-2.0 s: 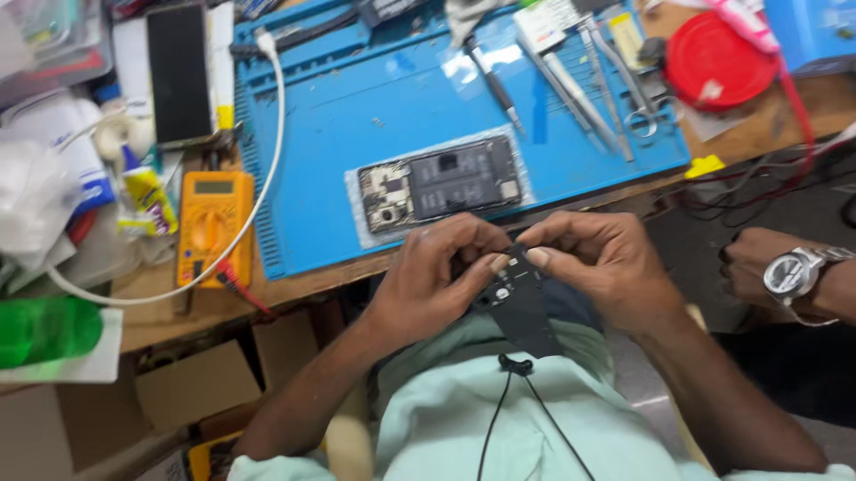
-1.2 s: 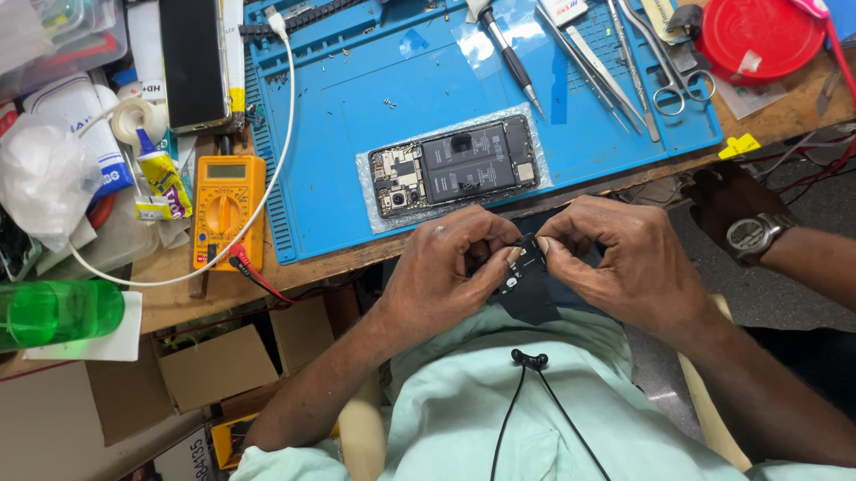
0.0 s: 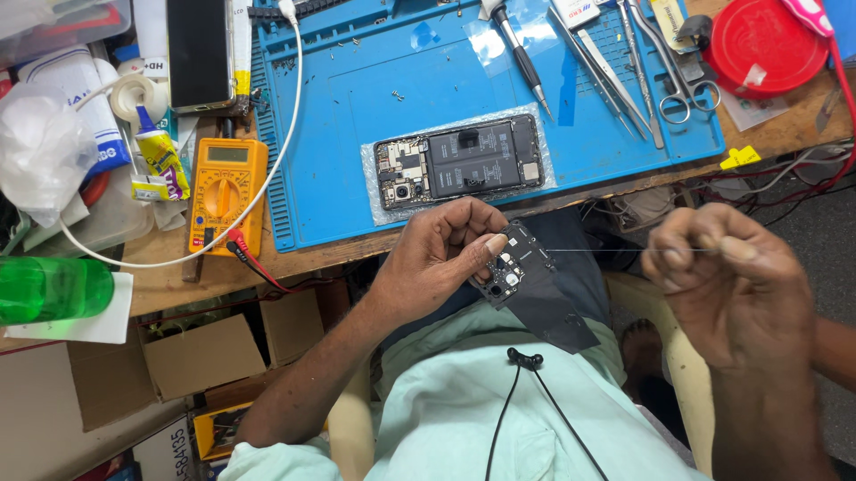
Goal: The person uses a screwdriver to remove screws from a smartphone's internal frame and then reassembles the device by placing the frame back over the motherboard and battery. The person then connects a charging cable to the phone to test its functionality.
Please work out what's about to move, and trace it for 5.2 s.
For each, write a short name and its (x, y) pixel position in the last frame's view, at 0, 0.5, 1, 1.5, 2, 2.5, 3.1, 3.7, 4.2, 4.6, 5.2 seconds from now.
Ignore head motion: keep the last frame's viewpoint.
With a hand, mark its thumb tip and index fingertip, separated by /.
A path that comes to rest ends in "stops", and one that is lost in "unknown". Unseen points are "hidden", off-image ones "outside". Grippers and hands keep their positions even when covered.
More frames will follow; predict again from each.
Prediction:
black phone inner frame cover: (531, 283) (532, 280) (524, 285) (526, 264) (523, 236) (529, 227) (519, 246) (462, 155) (401, 142) (456, 142) (514, 145)
left hand: (501, 240)/(504, 236) (502, 242)/(503, 234) (506, 252)/(503, 241) (483, 228)/(483, 219) (476, 213)/(479, 201) (470, 199)/(492, 188) (481, 214)/(479, 207) (366, 207)/(353, 162) (379, 164)/(368, 106) (370, 184)/(367, 171) (387, 199)/(375, 190)
right hand: (734, 247)/(716, 263) (603, 264)/(600, 241) (554, 263)/(552, 255) (592, 238)/(584, 241) (608, 244)/(614, 219) (544, 210)/(545, 178) (536, 226)/(535, 194) (463, 131)/(451, 102) (404, 184)/(369, 119) (450, 183)/(424, 114) (499, 183)/(506, 123)

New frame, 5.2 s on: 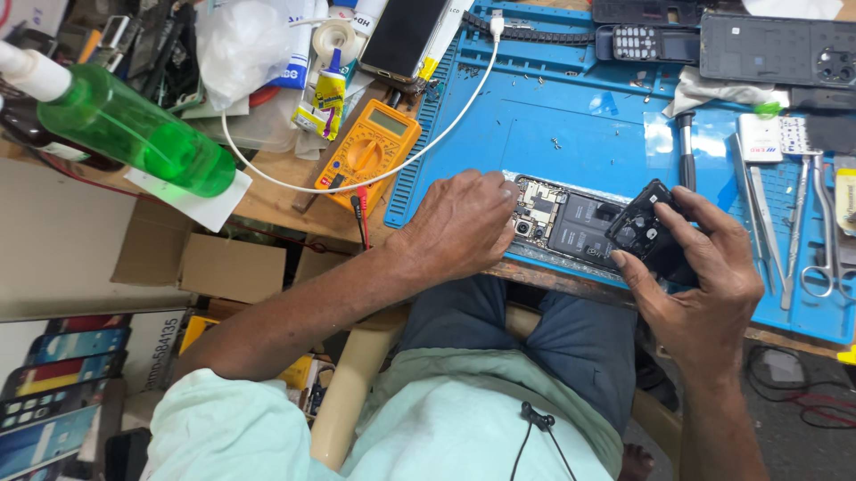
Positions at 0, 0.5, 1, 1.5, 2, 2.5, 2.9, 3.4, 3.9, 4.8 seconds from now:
black phone inner frame cover: (655, 234) (636, 237) stops
left hand: (505, 221)/(497, 208) (499, 205)/(485, 204) (480, 191)/(472, 190) (495, 197)/(486, 193) (503, 198)/(491, 197) (507, 194)/(498, 186) (511, 193)/(497, 188) (503, 192)/(495, 183) (458, 154)/(463, 138) (518, 166)/(523, 165)
right hand: (619, 258)/(660, 212) (604, 261)/(645, 207) stops

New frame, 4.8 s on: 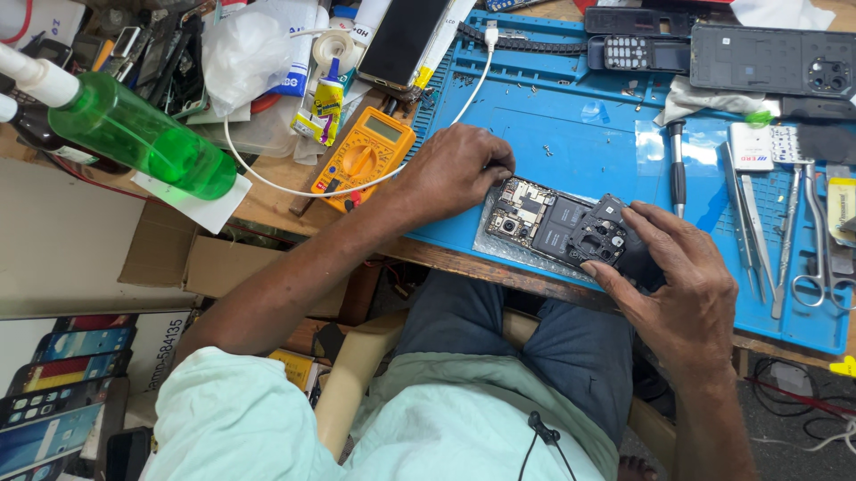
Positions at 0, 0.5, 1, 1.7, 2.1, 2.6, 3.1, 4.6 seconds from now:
left hand: (505, 174)/(510, 173) (505, 175)/(508, 173) (506, 186)/(503, 176) (509, 185)/(505, 177) (507, 175)/(508, 174) (512, 174)/(506, 175) (506, 180)/(512, 173) (490, 183)/(496, 180)

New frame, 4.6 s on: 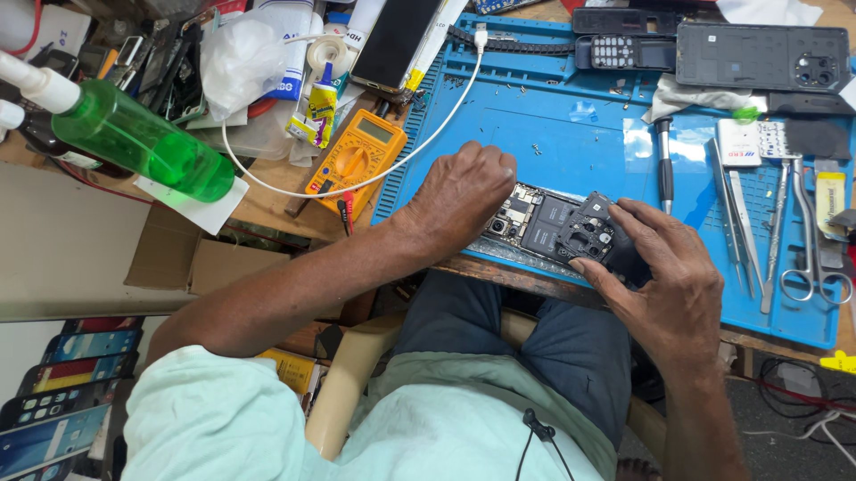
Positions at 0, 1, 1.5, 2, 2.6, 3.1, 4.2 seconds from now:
black phone inner frame cover: (605, 238) (581, 230) (515, 211) (523, 217) (515, 213) (514, 215) (528, 218)
left hand: (481, 184)/(486, 182) (452, 212)/(466, 155) (483, 224)/(498, 163) (473, 247)/(490, 172) (476, 246)/(488, 172) (478, 248)/(488, 172) (477, 250)/(495, 197)
right hand: (577, 269)/(614, 210) (564, 254)/(585, 187) (503, 236)/(499, 174) (521, 213)/(513, 179) (515, 250)/(510, 180) (513, 251)/(508, 187) (527, 251)/(533, 187)

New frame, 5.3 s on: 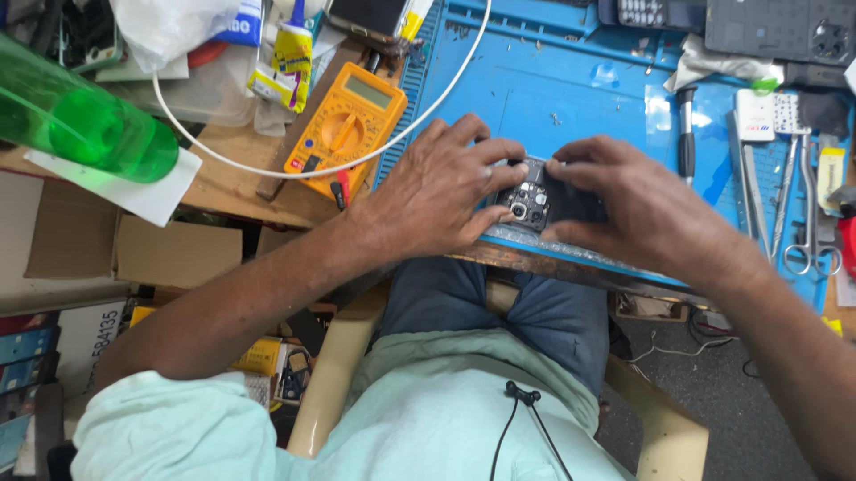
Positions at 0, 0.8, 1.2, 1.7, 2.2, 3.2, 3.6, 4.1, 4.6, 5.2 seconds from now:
black phone inner frame cover: (548, 196) (549, 198) (553, 195) (549, 193) (532, 204) (549, 205) stops
black and silver screwdriver: (686, 144) (686, 144) (686, 144) (686, 144) (686, 144) (686, 144) (686, 144) (686, 144) (711, 137) (696, 79)
left hand: (501, 220)/(518, 176) (504, 235)/(526, 173) (486, 252)/(525, 228) (492, 231)/(520, 177) (477, 215)/(512, 168) (492, 236)/(519, 170) (494, 238)/(522, 173) (495, 236)/(524, 170) (495, 236)/(528, 168) (495, 240)/(525, 177)
right hand: (550, 245)/(550, 167) (548, 226)/(559, 169) (555, 229)/(566, 170) (549, 228)/(567, 170) (544, 235)/(528, 209) (544, 248)/(556, 156) (544, 250)/(561, 155) (620, 174)/(639, 126) (699, 148)/(733, 77) (648, 113)/(767, 26)

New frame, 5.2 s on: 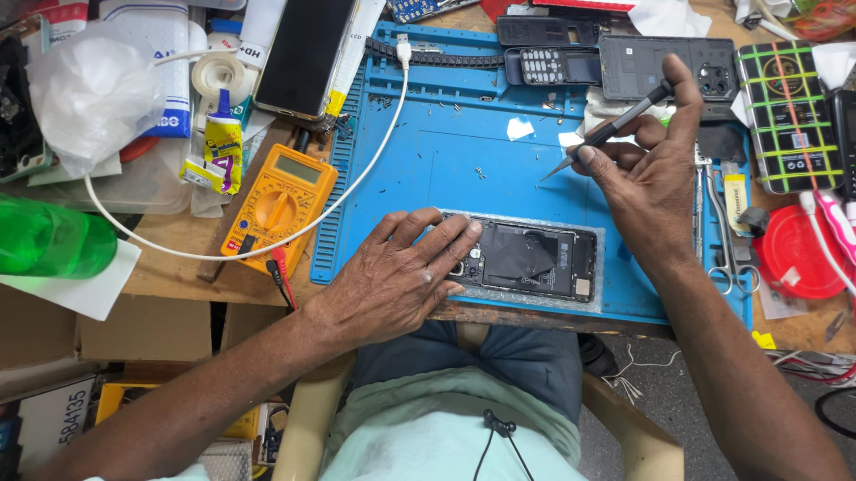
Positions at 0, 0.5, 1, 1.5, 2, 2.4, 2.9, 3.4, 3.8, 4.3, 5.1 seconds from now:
black and silver screwdriver: (610, 131) (591, 150) (548, 183) (542, 187) (535, 198) (510, 216) (546, 180) (544, 179) (540, 185) (497, 211) (498, 211)
right hand: (582, 153)/(673, 71) (575, 170)/(663, 86) (540, 199)/(612, 125) (539, 201)/(604, 133) (540, 210)/(601, 146) (523, 227)/(556, 164) (535, 191)/(613, 118) (534, 193)/(606, 118) (532, 198)/(603, 130) (507, 208)/(516, 162) (495, 195)/(513, 143)

